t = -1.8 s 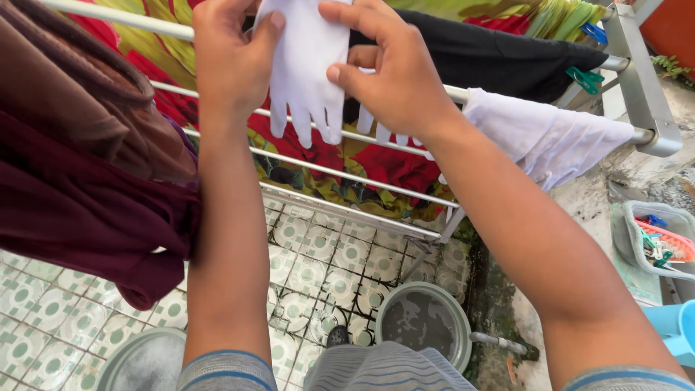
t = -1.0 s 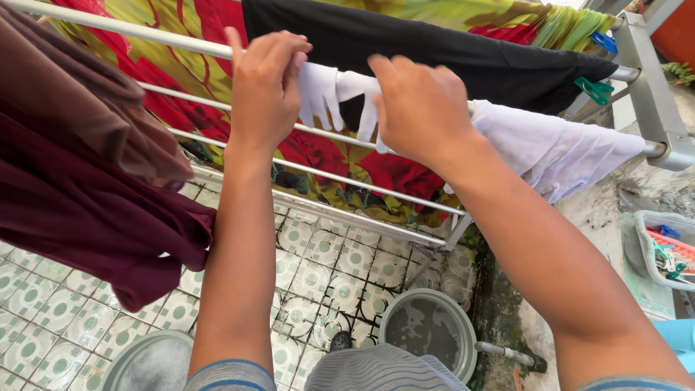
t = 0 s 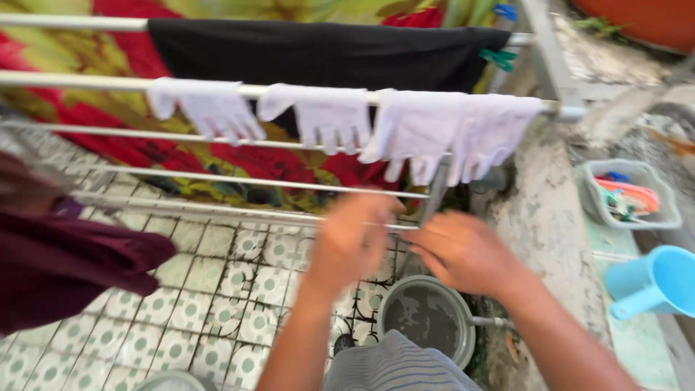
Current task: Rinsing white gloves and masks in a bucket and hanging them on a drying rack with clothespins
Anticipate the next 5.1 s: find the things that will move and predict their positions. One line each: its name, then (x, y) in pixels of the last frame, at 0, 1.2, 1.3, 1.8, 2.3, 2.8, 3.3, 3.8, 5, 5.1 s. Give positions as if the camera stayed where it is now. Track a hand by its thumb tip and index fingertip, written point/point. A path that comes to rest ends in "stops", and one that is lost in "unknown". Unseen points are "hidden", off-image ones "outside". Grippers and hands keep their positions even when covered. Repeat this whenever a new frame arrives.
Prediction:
white glove: (324, 113) (324, 113) (324, 113) (324, 113) (324, 113) (266, 103) (248, 103) (252, 119) stops
white glove: (415, 130) (415, 130) (415, 130) (415, 130) (415, 130) (415, 130) (375, 130) (332, 130) stops
white glove: (494, 130) (494, 130) (494, 130) (494, 130) (494, 130) (494, 130) (454, 133) (458, 143) stops
green clothespin: hidden hidden hidden hidden (578, 177) (498, 153) (489, 135) (521, 163) (447, 311) (439, 323)
left hand: (387, 217)/(400, 212) (536, 324)/(536, 323) (530, 325)/(533, 324) (510, 316)/(510, 315) (427, 177)/(446, 154) (372, 106)/(386, 95) (358, 101)/(382, 93) (401, 158)/(404, 147) (443, 301)/(452, 304) (440, 308)/(447, 318)
right hand: (413, 247)/(406, 238) (597, 228)/(605, 222) (591, 225)/(604, 210) (599, 224)/(595, 219) (588, 174)/(589, 165) (498, 133)/(491, 135) (465, 131)/(465, 129) (521, 150)/(504, 139) (497, 335)/(511, 341) (493, 336)/(501, 341)

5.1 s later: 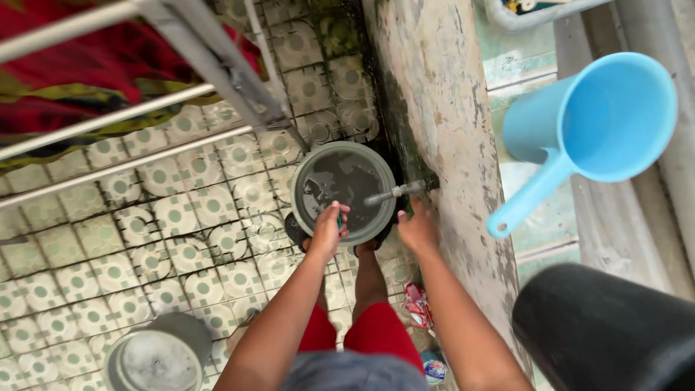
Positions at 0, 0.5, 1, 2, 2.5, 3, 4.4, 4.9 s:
green clothespin: (340, 220) hidden hidden (347, 242) (237, 336) outside hidden hidden
orange tap handle: (416, 204) (396, 186) (396, 190) hidden hidden hidden hidden hidden
left hand: (335, 202)/(348, 209) (360, 192)/(364, 185) (359, 191)/(366, 183) (376, 241)/(368, 232) (254, 291)/(247, 252) (159, 259)/(160, 255) unknown
right hand: (403, 209)/(417, 201) (390, 198)/(384, 207) (386, 201)/(383, 200) (372, 222)/(360, 216) (313, 224)/(314, 195) (223, 239)/(235, 204) outside outside

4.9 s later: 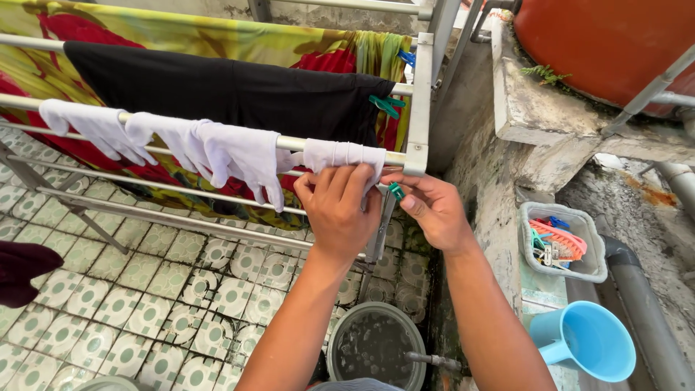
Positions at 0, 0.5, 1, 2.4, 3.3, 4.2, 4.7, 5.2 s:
white glove: (343, 157) (343, 157) (345, 159) (358, 180) stops
green clothespin: (395, 191) (398, 177) (389, 170) (399, 186) stops
white clothespin: hidden hidden hidden hidden (450, 287) (393, 348) (397, 357) (388, 350)
orange tap handle: hidden hidden hidden hidden hidden (444, 375) (436, 363) (446, 383)
left hand: (364, 178)/(371, 174) (368, 168)/(374, 180) (372, 172)/(376, 183) (460, 344)/(461, 330) (461, 304)/(456, 267) (386, 351)/(385, 348) (386, 356)/(393, 353) (386, 354)/(384, 351)
right hand: (402, 195)/(390, 176) (404, 193)/(423, 169) (396, 177)/(432, 168) (576, 273)/(569, 259) (455, 299)/(453, 273) (447, 383)/(445, 383) (430, 367)/(422, 374) outside

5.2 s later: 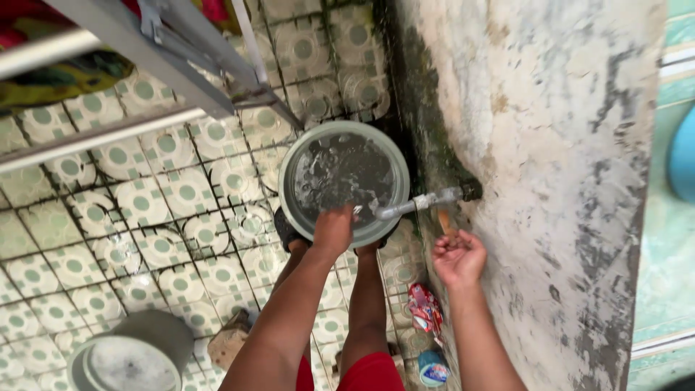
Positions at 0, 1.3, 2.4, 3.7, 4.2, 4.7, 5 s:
white clothespin: (356, 212) outside hidden hidden hidden hidden hidden
left hand: (354, 219)/(351, 215) outside unknown
right hand: (460, 230)/(457, 237) outside unknown

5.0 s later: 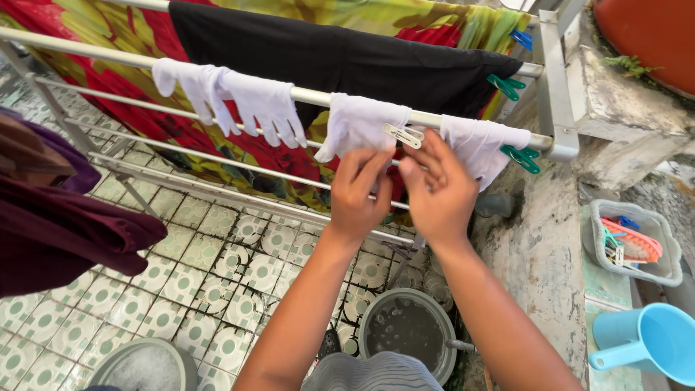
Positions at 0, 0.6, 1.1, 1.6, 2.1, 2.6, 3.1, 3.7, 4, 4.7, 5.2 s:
white clothespin: hidden hidden hidden hidden (491, 284) (447, 348) (409, 352) (425, 336) (425, 336) (428, 337) (410, 339)
orange tap handle: hidden hidden (582, 366) (582, 366) (582, 366) (582, 366) (504, 354) (478, 336) (474, 338) (470, 346) (483, 372)
left hand: (380, 165)/(393, 151) (507, 293)/(523, 272) (547, 313)/(556, 305) (496, 315)/(500, 309) (487, 295)/(486, 286) (450, 347)/(458, 352) (410, 355)/(412, 356) (426, 339)/(428, 338) (425, 340)/(431, 337) (428, 339)/(430, 335) (412, 341)/(412, 338)
right hand: (404, 160)/(423, 134) (517, 286)/(513, 284) (674, 265)/(661, 254) (626, 255)/(648, 268) (496, 295)/(501, 285) (466, 370)/(469, 363) (482, 378)/(495, 388) (461, 364)/(449, 368) (457, 363)/(445, 366) (458, 367)/(448, 370) (459, 386)/(457, 383)

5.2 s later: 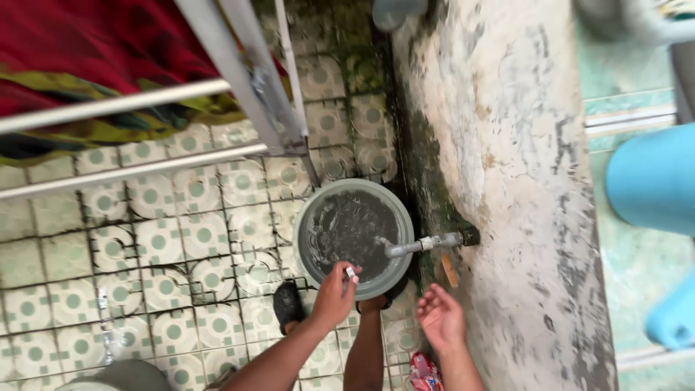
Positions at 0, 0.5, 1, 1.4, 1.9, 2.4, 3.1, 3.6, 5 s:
white clothespin: (352, 275) (322, 365) (266, 379) outside hidden hidden hidden hidden hidden
left hand: (356, 278)/(355, 271) (326, 372)/(317, 357) outside unknown
right hand: (437, 291)/(433, 287) outside/(309, 350) outside/(267, 360) outside unknown

